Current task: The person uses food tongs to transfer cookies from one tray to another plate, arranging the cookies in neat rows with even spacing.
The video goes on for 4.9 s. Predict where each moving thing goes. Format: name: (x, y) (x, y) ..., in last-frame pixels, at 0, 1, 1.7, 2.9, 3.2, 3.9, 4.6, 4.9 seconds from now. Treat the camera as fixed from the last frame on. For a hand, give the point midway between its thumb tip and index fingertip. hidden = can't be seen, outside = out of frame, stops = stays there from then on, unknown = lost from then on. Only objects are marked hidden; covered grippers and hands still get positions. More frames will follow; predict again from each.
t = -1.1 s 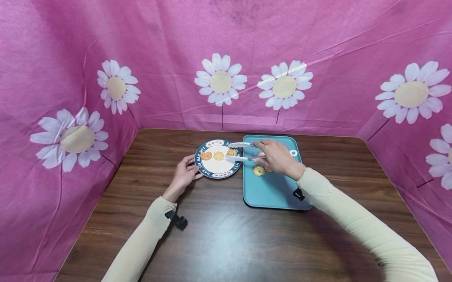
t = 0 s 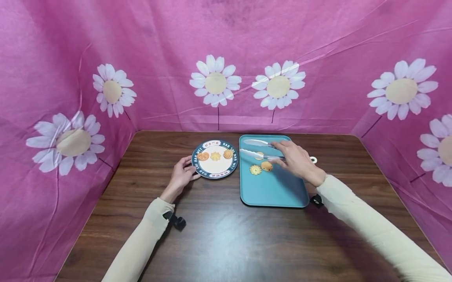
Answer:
white and steel food tongs: (272, 151) (284, 158) (284, 158) (285, 159) (286, 159) (284, 158) (280, 156) (271, 156)
pale round cookie: (259, 156) (259, 156) (259, 156) (261, 154) (261, 154) (259, 154) (254, 151) (244, 152)
right hand: (275, 153) (289, 160) (290, 160) (292, 160) (291, 161) (290, 160) (284, 158) (275, 159)

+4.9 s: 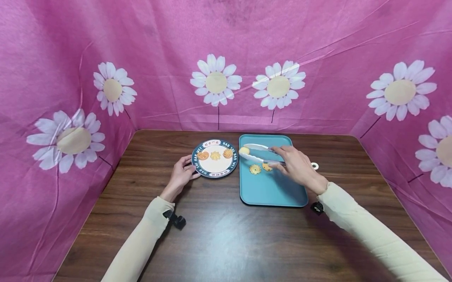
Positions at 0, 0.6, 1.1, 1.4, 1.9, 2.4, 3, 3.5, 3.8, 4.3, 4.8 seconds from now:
white and steel food tongs: (271, 156) (249, 157) (237, 162) (231, 164) (228, 166) (227, 166) (226, 166) (229, 163) (233, 162) (245, 161) (262, 162)
pale round cookie: (244, 151) (224, 155) (212, 160) (208, 163) (205, 165) stops
right hand: (275, 158) (254, 160) (241, 164) (236, 166) (232, 168) (230, 167) (230, 167) (233, 164) (237, 164) (250, 164) (266, 165)

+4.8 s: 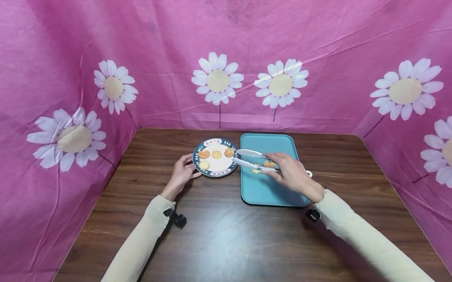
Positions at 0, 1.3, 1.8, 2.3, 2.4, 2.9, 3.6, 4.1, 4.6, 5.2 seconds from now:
white and steel food tongs: (263, 161) (281, 174) (284, 173) (286, 173) (286, 173) (286, 174) (282, 171) (274, 167) (261, 165) (247, 167)
yellow scalloped cookie: (256, 171) (256, 171) (258, 167) (259, 167) (259, 167) (260, 166) (255, 163) (248, 160) (235, 161) (223, 164)
right hand: (267, 164) (284, 175) (288, 175) (291, 175) (291, 175) (291, 176) (286, 171) (279, 168) (265, 168) (252, 169)

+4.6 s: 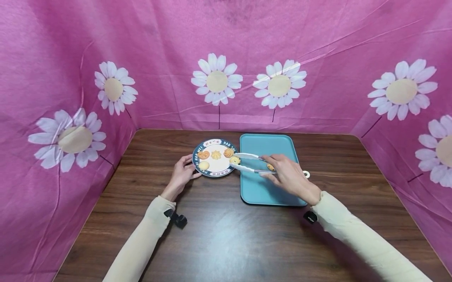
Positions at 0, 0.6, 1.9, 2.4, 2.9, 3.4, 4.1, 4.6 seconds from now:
white and steel food tongs: (261, 164) (247, 166) (237, 163) (238, 162) (247, 154) (262, 155) (280, 162) (289, 164)
yellow scalloped cookie: (234, 161) (222, 164) (216, 162) stops
right hand: (265, 167) (251, 169) (242, 165) (243, 164) (251, 157) (266, 159) (285, 164) (294, 165)

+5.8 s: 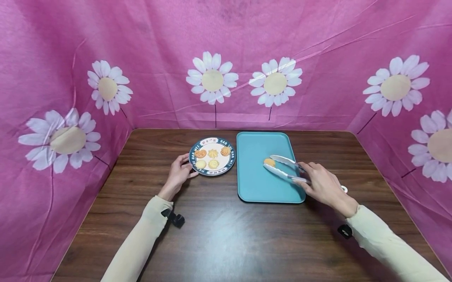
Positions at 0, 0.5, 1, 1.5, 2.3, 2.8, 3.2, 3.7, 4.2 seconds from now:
white and steel food tongs: (296, 173) (296, 173) (295, 173) (288, 168) (267, 163) (259, 161) (252, 161) (249, 159) (249, 158)
golden brown cookie: (269, 163) (269, 162) (268, 162) (261, 160) (240, 157) (233, 158) (228, 160) stops
right hand: (303, 174) (304, 174) (302, 174) (294, 170) (271, 165) (263, 164) (258, 163) (255, 162) (254, 161)

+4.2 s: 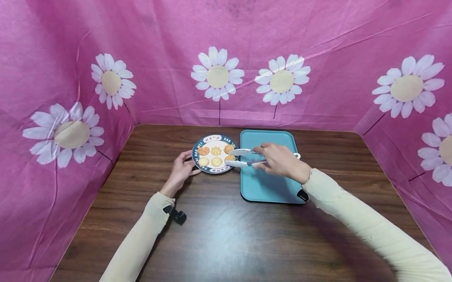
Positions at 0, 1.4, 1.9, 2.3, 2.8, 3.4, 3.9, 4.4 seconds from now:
white and steel food tongs: (253, 157) (268, 155) (285, 157) (299, 156) (318, 157) (333, 160) stops
right hand: (258, 160) (272, 158) (290, 158) (306, 157) (325, 157) (341, 163) (342, 168) (341, 168)

